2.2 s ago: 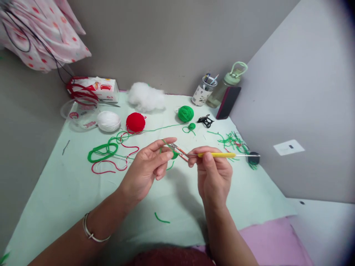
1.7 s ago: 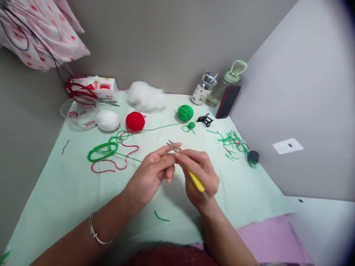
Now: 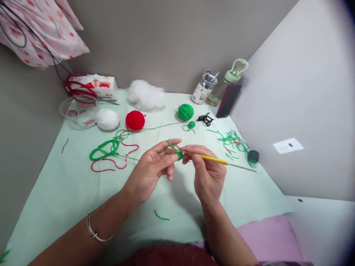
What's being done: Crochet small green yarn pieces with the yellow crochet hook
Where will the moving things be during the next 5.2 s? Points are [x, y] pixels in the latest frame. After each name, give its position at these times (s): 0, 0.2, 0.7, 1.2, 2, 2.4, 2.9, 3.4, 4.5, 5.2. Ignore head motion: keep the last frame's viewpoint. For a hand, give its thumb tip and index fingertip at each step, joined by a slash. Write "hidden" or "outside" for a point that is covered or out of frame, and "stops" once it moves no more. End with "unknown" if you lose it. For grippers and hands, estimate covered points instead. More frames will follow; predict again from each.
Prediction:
yellow crochet hook: [213, 160] [193, 181] [214, 158] [214, 155] [220, 173] [220, 155] [218, 159] [214, 150] [195, 178] [210, 149]
right hand: [195, 153]/[187, 151] [184, 161]/[177, 156] [194, 154]/[186, 151] [196, 151]/[189, 151] [194, 164]/[184, 159] [206, 152]/[196, 152] [198, 155]/[190, 151] [205, 149]/[196, 151] [183, 160]/[178, 155] [202, 147]/[193, 148]

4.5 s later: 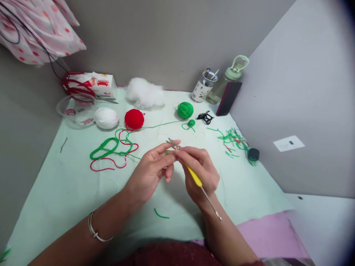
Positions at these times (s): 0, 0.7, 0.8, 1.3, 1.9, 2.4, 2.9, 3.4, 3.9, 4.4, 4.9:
yellow crochet hook: [195, 177] [210, 147] [208, 146] [211, 150] [196, 187] [212, 159] [208, 157] [213, 148] [219, 162] [196, 185] [210, 152]
right hand: [183, 158]/[177, 153] [201, 145]/[193, 147] [201, 143]/[194, 147] [201, 146]/[191, 148] [181, 164]/[173, 158] [192, 153]/[183, 150] [192, 152]/[186, 150] [204, 145]/[193, 148] [198, 158]/[187, 156] [181, 162]/[174, 156] [194, 150]/[187, 151]

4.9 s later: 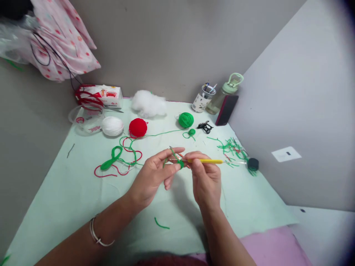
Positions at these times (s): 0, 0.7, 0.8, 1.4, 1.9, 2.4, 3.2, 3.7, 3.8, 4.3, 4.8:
yellow crochet hook: [209, 161] [207, 170] [221, 192] outside outside outside [248, 259] outside outside outside outside
small green crochet piece with working yarn: [181, 163] [187, 197] [184, 191] outside outside outside [198, 265] [189, 256] [190, 257] [190, 256] [191, 250]
left hand: [184, 163]/[184, 149] [194, 199]/[199, 171] [198, 200]/[188, 165] outside/[205, 223] outside/[205, 222] outside/[202, 224] outside/[198, 227] [194, 258]/[189, 223] [196, 260]/[189, 219] [193, 256]/[192, 228] [197, 256]/[191, 219]
right hand: [194, 158]/[187, 160] [207, 167]/[197, 175] [206, 186]/[196, 184] outside outside outside [233, 252]/[217, 251] outside outside outside outside

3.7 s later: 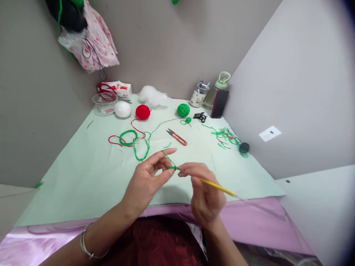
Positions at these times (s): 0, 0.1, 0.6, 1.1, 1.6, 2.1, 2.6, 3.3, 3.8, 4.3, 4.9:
yellow crochet hook: [215, 185] [217, 193] [221, 185] [217, 193] [217, 170] [208, 175] [206, 169] [209, 166] [214, 175] [190, 204] [195, 190]
right hand: [193, 178]/[183, 176] [194, 178]/[184, 177] [196, 176]/[187, 177] [190, 177]/[180, 176] [198, 165]/[191, 166] [187, 167]/[180, 164] [190, 165]/[183, 164] [193, 164]/[185, 166] [194, 170]/[185, 170] [179, 177]/[170, 173] [180, 172]/[173, 167]

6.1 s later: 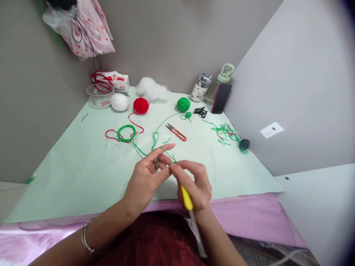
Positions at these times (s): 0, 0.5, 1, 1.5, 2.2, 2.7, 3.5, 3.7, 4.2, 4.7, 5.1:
yellow crochet hook: [186, 198] [205, 171] [205, 166] [213, 162] [210, 166] [213, 164] [185, 195] [216, 169] [215, 171] [208, 162] [204, 163]
left hand: [178, 164]/[173, 146] [178, 161]/[175, 145] [178, 161]/[178, 148] [174, 162]/[176, 149] [177, 161]/[175, 145] [173, 159]/[174, 147] [176, 163]/[173, 146] [172, 158]/[174, 148] [174, 158]/[177, 149] [174, 160]/[177, 146] [179, 164]/[180, 149]
right hand: [177, 174]/[168, 166] [185, 161]/[177, 159] [187, 159]/[181, 159] [199, 160]/[188, 160] [193, 161]/[184, 160] [195, 160]/[187, 158] [178, 172]/[170, 166] [194, 163]/[185, 161] [191, 164]/[184, 160] [193, 158]/[186, 158] [188, 159]/[181, 161]

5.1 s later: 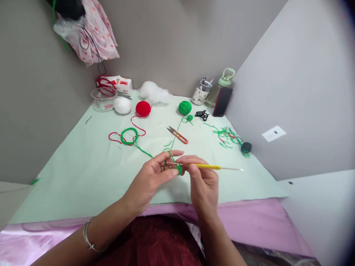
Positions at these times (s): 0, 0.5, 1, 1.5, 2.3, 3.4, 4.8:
yellow crochet hook: [206, 166] [215, 168] [217, 170] [216, 175] [211, 186] [207, 169] [198, 188]
small green crochet piece with working yarn: [179, 169] [174, 168] [173, 164] [173, 164] [174, 167] [178, 169] [175, 165]
left hand: [181, 168]/[182, 152] [175, 166]/[177, 152] [176, 163]/[176, 149] [177, 163]/[179, 154] [176, 167]/[175, 149] [179, 167]/[180, 152] [181, 164]/[179, 150]
right hand: [190, 163]/[183, 164] [198, 165]/[187, 165] [198, 165]/[189, 165] [193, 166]/[187, 163] [188, 175]/[178, 168] [191, 164]/[183, 163] [183, 171]/[177, 166]

